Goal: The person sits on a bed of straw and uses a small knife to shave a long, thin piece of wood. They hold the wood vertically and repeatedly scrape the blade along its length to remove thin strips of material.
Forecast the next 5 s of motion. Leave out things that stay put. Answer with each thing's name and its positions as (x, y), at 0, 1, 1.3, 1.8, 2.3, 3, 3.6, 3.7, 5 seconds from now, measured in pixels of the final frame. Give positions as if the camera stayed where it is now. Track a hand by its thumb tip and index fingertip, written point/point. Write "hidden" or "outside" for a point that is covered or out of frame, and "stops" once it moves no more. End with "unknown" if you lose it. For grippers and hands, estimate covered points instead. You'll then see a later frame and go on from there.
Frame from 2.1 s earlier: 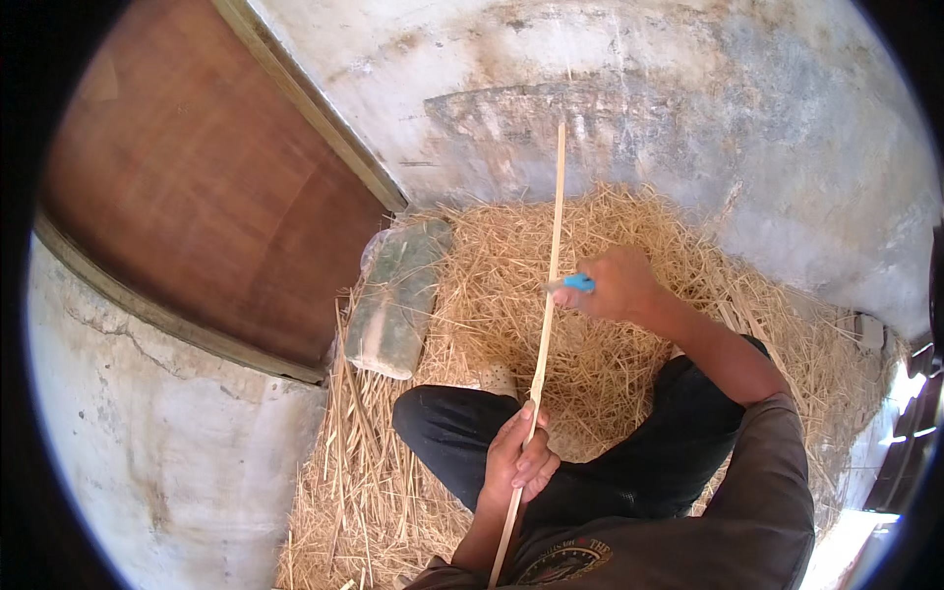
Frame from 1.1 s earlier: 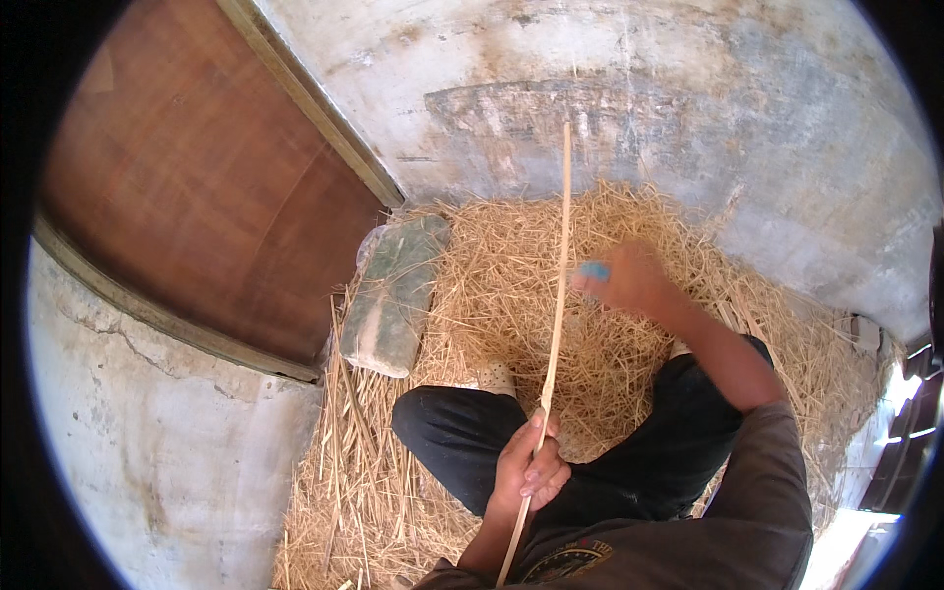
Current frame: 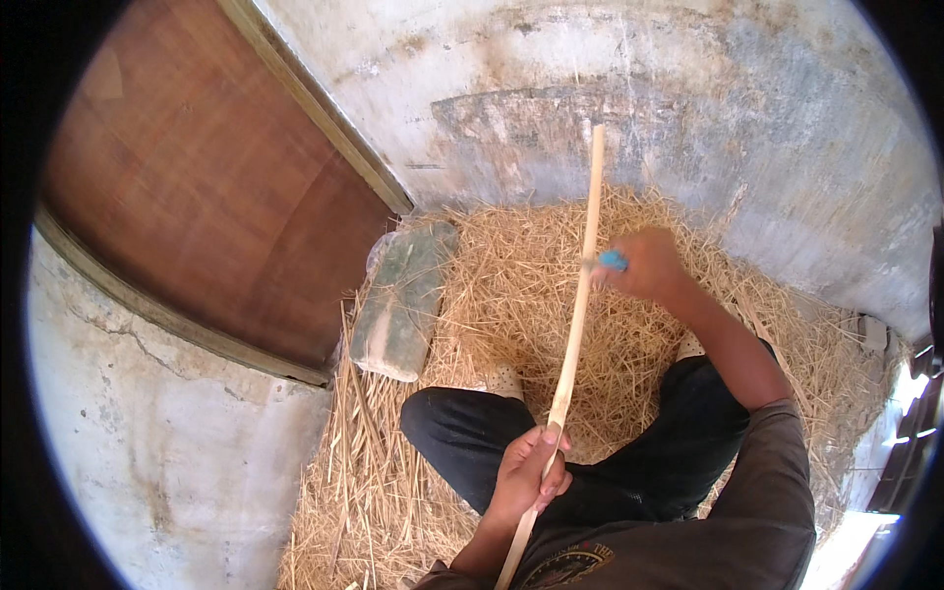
long thin wooden strip: (571, 358) (569, 372) (548, 365) (555, 370) (572, 370) (572, 363) (598, 371) (621, 375) (594, 383)
blue utility knife: (611, 261) (687, 198) (589, 346) (591, 281) (619, 240) (623, 228) (667, 166) (687, 166) (658, 182)
left hand: (545, 428)/(568, 444) (547, 447)/(565, 457) (530, 439)/(551, 450) (534, 444)/(555, 454) (545, 449)/(565, 461) (545, 455)/(566, 465) (562, 471)/(577, 479) (569, 480)/(583, 488) (560, 477)/(577, 467)
right hand: (585, 279)/(629, 266) (664, 186)/(697, 223) (575, 374)/(606, 341) (565, 318)/(606, 303) (586, 268)/(625, 267) (598, 239)/(643, 236) (656, 163)/(683, 190) (667, 163)/(694, 190) (633, 176)/(662, 197)

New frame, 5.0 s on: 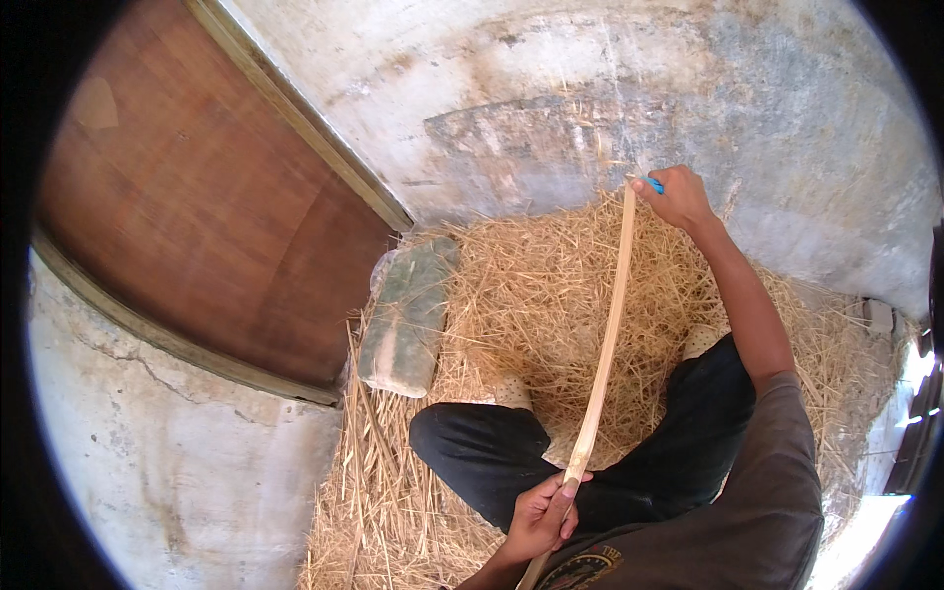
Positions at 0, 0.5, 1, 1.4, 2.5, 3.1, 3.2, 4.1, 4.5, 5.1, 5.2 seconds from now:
long thin wooden strip: (599, 389) (601, 378) (609, 381) (590, 383) (551, 372) (553, 377) (555, 378) (549, 376) (561, 378) (550, 379) (549, 379)
blue utility knife: (653, 184) (681, 185) (660, 173) (703, 168) (581, 308) (585, 289) (589, 282) (582, 325) (593, 290) (575, 337) (571, 357)
left hand: (569, 484)/(586, 473) (570, 471)/(591, 463) (580, 471)/(599, 465) (566, 464)/(586, 458) (544, 435)/(561, 420) (544, 445)/(563, 430) (546, 449)/(565, 433) (539, 452)/(547, 423) (549, 460)/(556, 433) (551, 466)/(546, 439) (551, 464)/(544, 437)
right hand: (627, 180)/(659, 200) (670, 148)/(663, 185) (635, 160)/(636, 188) (680, 171)/(687, 183) (560, 341)/(604, 312) (566, 320)/(609, 289) (570, 306)/(614, 281) (560, 366)/(607, 336) (567, 326)/(615, 311) (557, 360)/(605, 335) (554, 369)/(601, 343)

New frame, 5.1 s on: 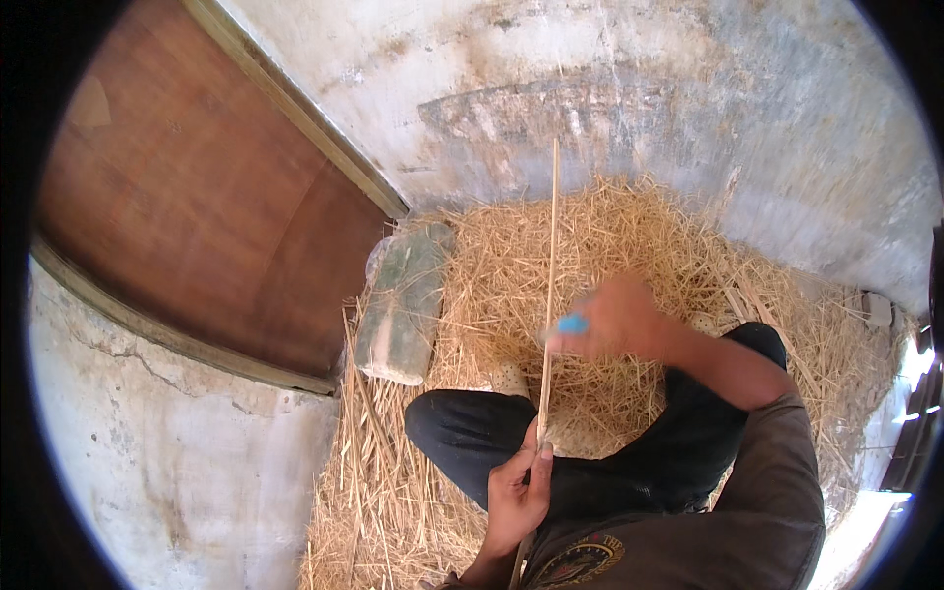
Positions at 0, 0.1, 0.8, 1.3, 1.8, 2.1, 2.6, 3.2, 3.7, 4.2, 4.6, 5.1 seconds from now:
long thin wooden strip: (546, 367) (545, 367) (539, 372) (552, 374) (544, 369) (545, 371) (561, 372) (623, 364) (564, 353) (571, 360) (567, 362) (561, 368)
blue utility knife: (571, 324) (567, 345) (561, 347) (587, 282) (565, 346) (570, 341) (598, 263) (683, 146) (592, 301) (599, 241) (596, 277) (581, 316)
left hand: (547, 455)/(541, 428) (546, 453)/(539, 426) (540, 445)/(535, 425) (546, 453)/(544, 440) (542, 449)/(537, 433) (542, 450)/(539, 433) (550, 455)/(548, 435) (580, 469)/(584, 448) (557, 431)/(561, 408) (562, 446)/(558, 419) (561, 450)/(556, 423) (556, 456)/(550, 424)
right hand: (552, 347)/(601, 323) (550, 356)/(597, 330) (545, 379)/(589, 341) (548, 379)/(592, 348) (551, 355)/(594, 332) (554, 347)/(600, 326) (569, 292)/(616, 287) (649, 143)/(677, 177) (569, 345)/(617, 317) (558, 335)/(607, 312) (569, 306)/(617, 295) (562, 336)/(610, 313)

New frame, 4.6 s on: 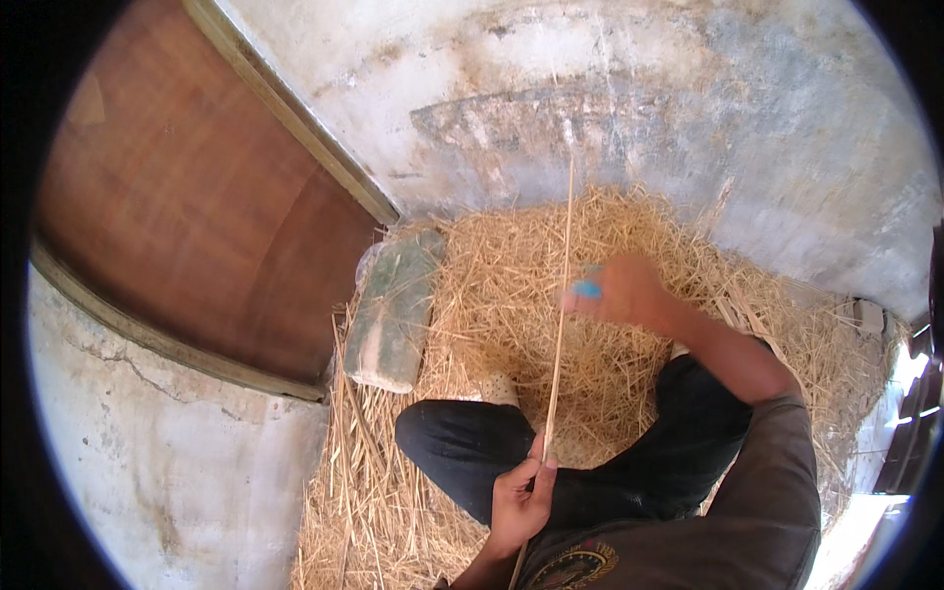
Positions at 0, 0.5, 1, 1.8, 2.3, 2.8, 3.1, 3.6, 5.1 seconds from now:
long thin wooden strip: (556, 375) (551, 381) (594, 390) (542, 379) (560, 380) (561, 378) (583, 385) (537, 372) (560, 365)
blue utility knife: (586, 289) (571, 329) (643, 189) (560, 361) (590, 284) (587, 265) (628, 197) (570, 359) (592, 283)
left hand: (551, 462)/(546, 436) (546, 468)/(540, 437) (572, 492)/(569, 458) (547, 457)/(541, 423) (556, 466)/(551, 433) (559, 472)/(554, 437) (571, 486)/(569, 453) (538, 448)/(546, 427) (554, 480)/(551, 451)
right hand: (559, 319)/(607, 306) (552, 349)/(600, 325) (620, 179)/(655, 206) (547, 380)/(597, 347) (562, 316)/(613, 304) (566, 282)/(615, 276) (607, 195)/(645, 218) (556, 364)/(608, 340) (569, 299)/(619, 294)

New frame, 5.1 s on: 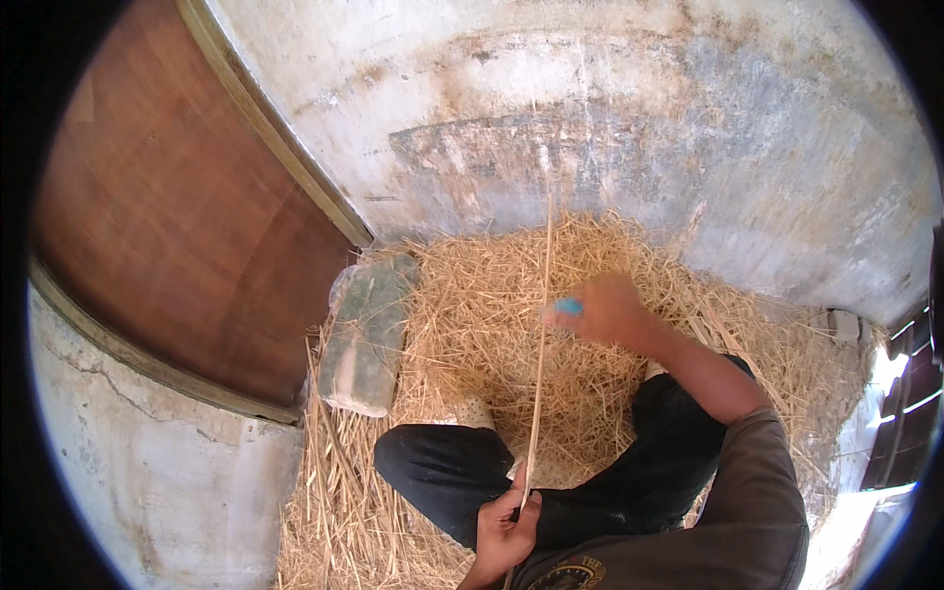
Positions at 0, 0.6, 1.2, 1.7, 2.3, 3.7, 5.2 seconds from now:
long thin wooden strip: (538, 388) (526, 392) (522, 398) (525, 400) (522, 400) (542, 405) (524, 402)
blue utility knife: (568, 308) (609, 277) (551, 336) (541, 396) (541, 386) (588, 250) (550, 355)
left hand: (538, 500)/(533, 471) (527, 473)/(538, 464) (521, 475)/(521, 449) (528, 485)/(521, 458) (529, 492)/(520, 470) (536, 499)/(529, 475) (526, 478)/(520, 459)
right hand: (547, 324)/(595, 318) (587, 285)/(623, 295) (528, 379)/(571, 355) (526, 414)/(570, 381) (529, 399)/(574, 372) (561, 257)/(607, 269) (533, 384)/(579, 359)

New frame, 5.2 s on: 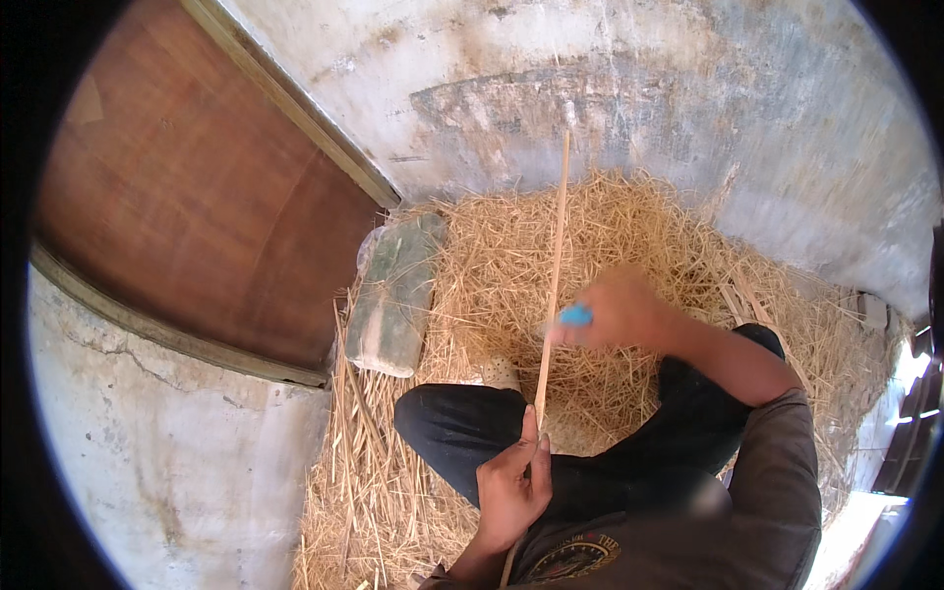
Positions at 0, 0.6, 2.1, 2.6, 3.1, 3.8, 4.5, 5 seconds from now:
long thin wooden strip: (544, 364) (544, 369) (565, 353) (521, 351) (534, 347) (549, 355) (551, 373) (555, 378)
blue utility knife: (574, 316) (567, 357) (618, 182) (618, 201) (560, 342) (567, 346) (575, 269) (584, 248)
left hand: (543, 446)/(538, 425) (545, 447)/(535, 417) (550, 457)/(548, 438) (516, 423)/(530, 408) (530, 424)/(533, 397) (541, 444)/(543, 418) (543, 455)/(544, 429) (546, 460)/(549, 433)
right hand: (554, 346)/(604, 322) (553, 378)/(600, 343) (593, 187)/(639, 197) (594, 202)/(643, 221) (546, 350)/(597, 323) (551, 351)/(600, 327) (552, 303)/(604, 292) (561, 262)/(611, 260)

